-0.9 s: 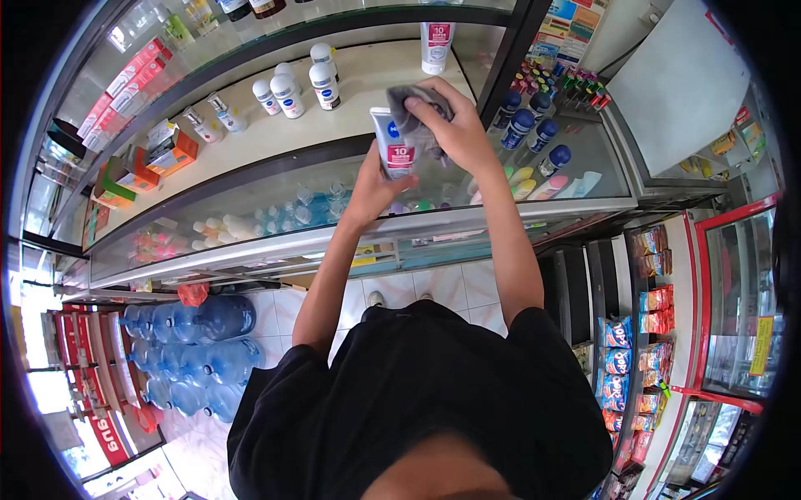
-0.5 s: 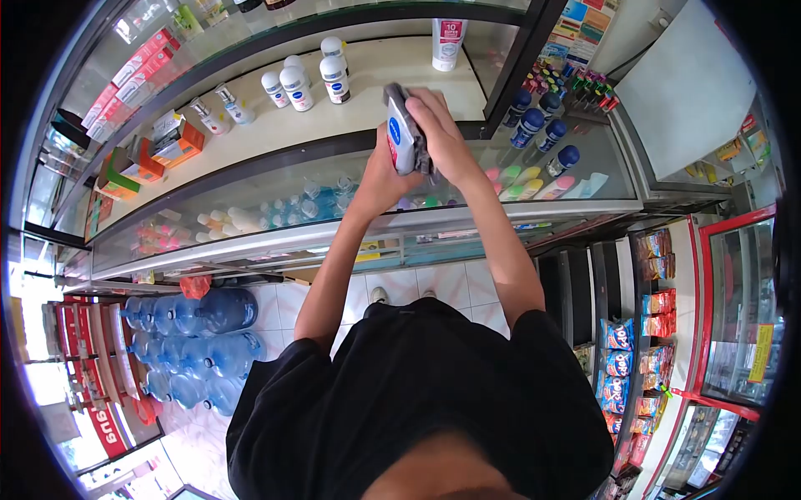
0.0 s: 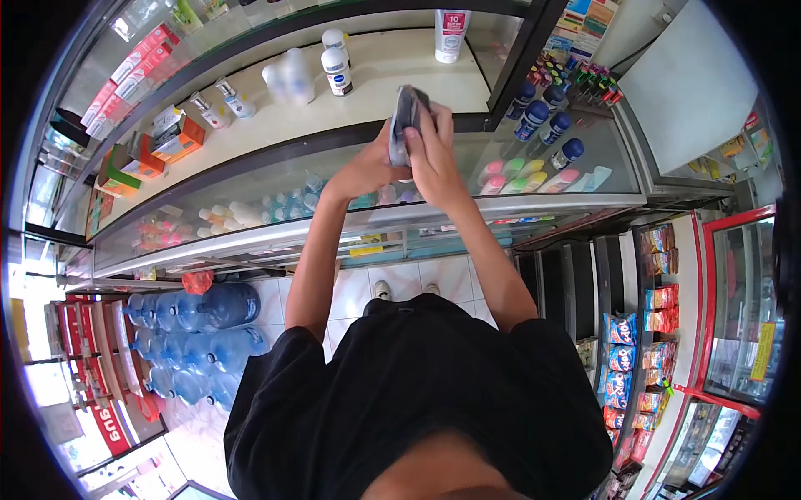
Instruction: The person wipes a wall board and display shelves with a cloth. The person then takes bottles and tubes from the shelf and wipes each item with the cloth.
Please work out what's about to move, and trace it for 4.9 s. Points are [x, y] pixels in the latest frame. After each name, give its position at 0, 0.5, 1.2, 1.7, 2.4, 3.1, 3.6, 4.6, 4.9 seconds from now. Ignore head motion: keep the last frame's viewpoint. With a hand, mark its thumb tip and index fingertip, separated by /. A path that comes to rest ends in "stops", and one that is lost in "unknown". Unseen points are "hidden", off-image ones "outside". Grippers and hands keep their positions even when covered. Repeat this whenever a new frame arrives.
white Nivea tube with pink label: [398, 135] [350, 131] [355, 134] [365, 135] [378, 109] [396, 106] [413, 110] [609, 159] [627, 118]
gray striped cloth: [412, 115] [397, 150] [407, 177] [414, 178] [404, 166] [413, 143] [427, 164] [463, 154] [463, 154]
left hand: [408, 176]/[411, 114] [352, 122]/[367, 108] [339, 114]/[352, 108] [352, 116]/[373, 116] [369, 117]/[401, 105] [383, 124]/[409, 124] [390, 113]/[421, 119] [502, 110]/[484, 72] [470, 48]/[417, 17]
right hand: [409, 133]/[411, 99] [396, 160]/[398, 128] [406, 171]/[416, 151] [414, 169]/[421, 151] [398, 184]/[407, 156] [408, 152]/[419, 120] [424, 176]/[428, 145] [589, 154]/[607, 135] [608, 108]/[632, 113]

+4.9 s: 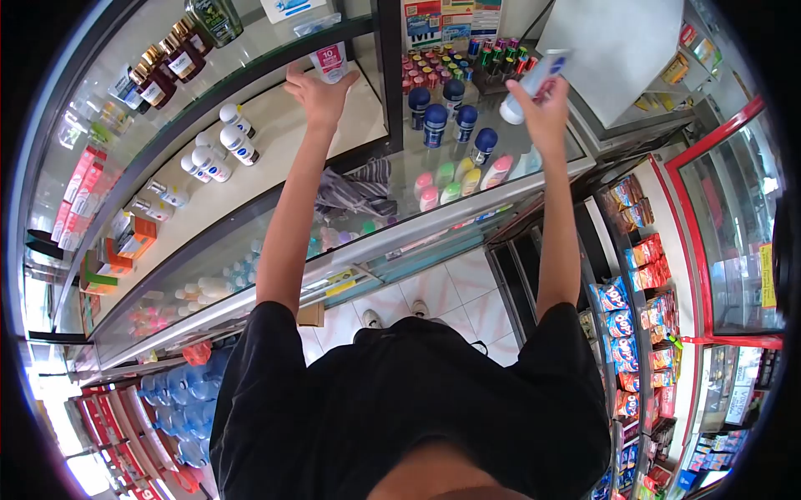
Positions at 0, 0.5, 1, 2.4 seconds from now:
white Nivea tube with pink label: [532, 86] [499, 78] [496, 86] [496, 86]
white Nivea tube with pink label: [328, 55] [323, 55] [314, 118] [285, 251]
gray striped cloth: [357, 191] [357, 191] [357, 191] [267, 207]
left hand: [354, 75]/[295, 65] [351, 61]/[316, 66] [321, 109]/[323, 117] [265, 240]/[298, 240]
right hand: [508, 84]/[540, 78] [472, 87]/[505, 78] [504, 105]/[520, 94] [259, 201]/[270, 186]

